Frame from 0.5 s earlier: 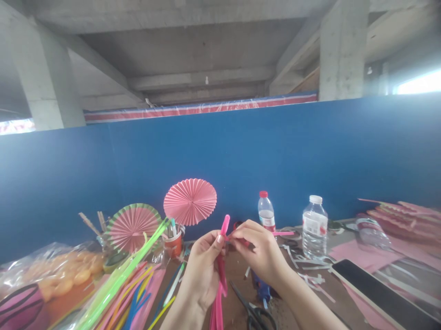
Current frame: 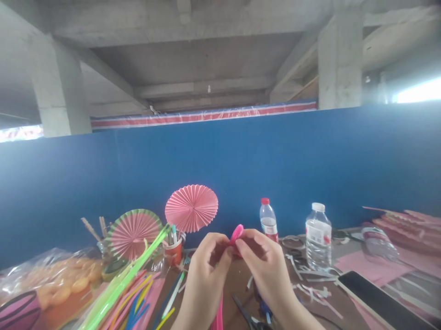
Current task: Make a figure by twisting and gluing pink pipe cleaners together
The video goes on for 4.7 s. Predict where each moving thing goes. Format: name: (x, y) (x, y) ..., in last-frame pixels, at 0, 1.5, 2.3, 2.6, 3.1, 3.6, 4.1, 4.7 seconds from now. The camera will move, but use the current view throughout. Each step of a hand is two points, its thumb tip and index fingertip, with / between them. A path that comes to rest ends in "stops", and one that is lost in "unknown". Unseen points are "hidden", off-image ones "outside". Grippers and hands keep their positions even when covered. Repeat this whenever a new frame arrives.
pink pipe cleaner figure: (232, 242) (238, 247) (240, 248) (245, 251) stops
left hand: (233, 246)/(234, 243) (234, 252)/(234, 251) (234, 252)/(236, 252) (233, 257)/(241, 258) stops
right hand: (238, 241)/(233, 239) (243, 244)/(242, 246) (248, 243)/(246, 249) (253, 237)/(251, 256) (253, 236)/(249, 251) stops

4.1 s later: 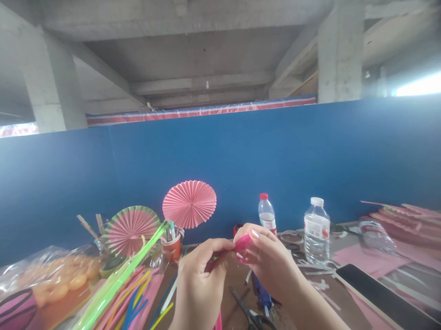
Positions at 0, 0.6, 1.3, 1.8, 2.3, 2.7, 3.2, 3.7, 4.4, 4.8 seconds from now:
pink pipe cleaner figure: (240, 245) (241, 244) (235, 242) (231, 241) (219, 262) (220, 266) (222, 271) (223, 269) stops
left hand: (228, 252)/(234, 251) (229, 253)/(235, 251) (231, 245)/(231, 245) (227, 247)/(232, 239) (215, 260)/(220, 261) (216, 268)/(220, 272) (219, 270)/(223, 274) (219, 267)/(226, 265) (225, 267)/(227, 271) (225, 265)/(225, 271)
right hand: (249, 230)/(244, 245) (251, 232)/(244, 244) (250, 225)/(243, 244) (234, 235)/(233, 246) (223, 255)/(223, 264) (223, 264)/(221, 272) (222, 266)/(223, 272) (226, 262)/(225, 268) (226, 258)/(228, 267) (228, 259)/(229, 265)

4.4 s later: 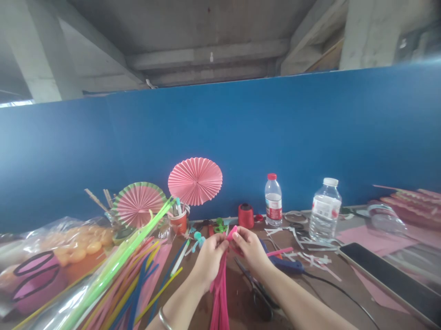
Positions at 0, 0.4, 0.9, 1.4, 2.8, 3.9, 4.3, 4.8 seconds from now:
right hand: (232, 231)/(234, 239) (234, 232)/(234, 238) (235, 231)/(236, 237) (236, 231)/(240, 232) (231, 235)/(232, 240) (237, 231)/(233, 226) (233, 238)/(233, 236) (234, 237)/(231, 237)

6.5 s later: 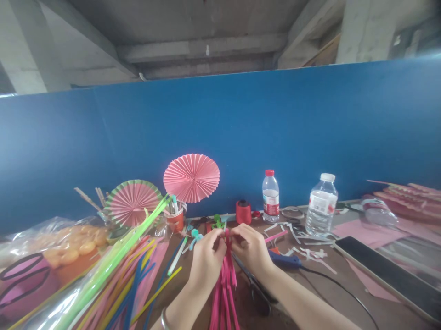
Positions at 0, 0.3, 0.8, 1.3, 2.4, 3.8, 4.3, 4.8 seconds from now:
left hand: (222, 240)/(227, 237) (222, 240)/(228, 239) (222, 243)/(229, 240) (222, 243)/(230, 243) (228, 233)/(228, 239) (230, 236)/(231, 242) (227, 231)/(224, 233) (225, 232)/(226, 228)
right hand: (235, 241)/(229, 242) (233, 239)/(230, 242) (233, 239)/(232, 246) (231, 240)/(234, 251) (236, 235)/(230, 234) (236, 236)/(231, 235) (234, 233)/(233, 230) (234, 231)/(227, 230)

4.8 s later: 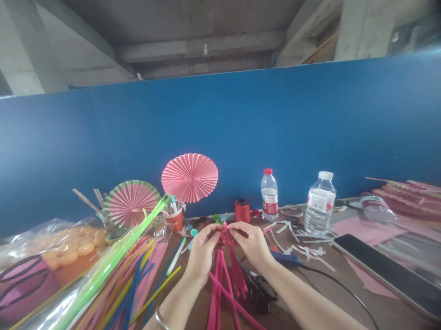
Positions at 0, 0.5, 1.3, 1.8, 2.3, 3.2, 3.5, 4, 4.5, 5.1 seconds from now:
pink pipe cleaner figure: (226, 240) (226, 246) (227, 253) (227, 250) (228, 247) (229, 247) (229, 248) (229, 248) (229, 249) (229, 242)
left hand: (223, 232)/(224, 227) (222, 230)/(222, 230) (232, 248)/(229, 248) (230, 245)/(228, 247) (230, 243)/(230, 246) (228, 241)/(229, 242) (227, 242)/(228, 237) (222, 244)/(227, 239) (224, 244)/(227, 241) (223, 236)/(226, 236)
right hand: (232, 230)/(226, 229) (232, 230)/(227, 229) (235, 238)/(230, 239) (233, 246)/(232, 254) (234, 243)/(231, 247) (234, 237)/(231, 236) (236, 241)/(229, 240) (238, 242)/(228, 239) (236, 242)/(228, 241) (236, 235)/(230, 233)

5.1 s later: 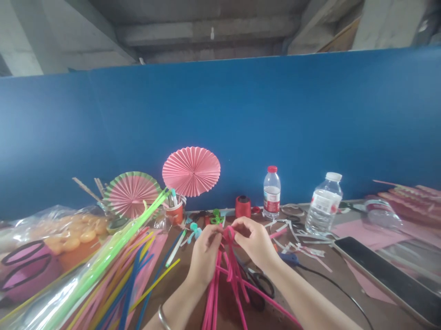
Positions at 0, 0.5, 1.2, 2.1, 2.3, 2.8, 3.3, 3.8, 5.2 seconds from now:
left hand: (224, 234)/(226, 234) (224, 239)/(226, 236) (226, 243)/(230, 238) (225, 237)/(228, 236) (226, 239)/(228, 236) (229, 237)/(230, 236) (227, 236)/(228, 233) (226, 241)/(230, 236) (228, 235)/(230, 232)

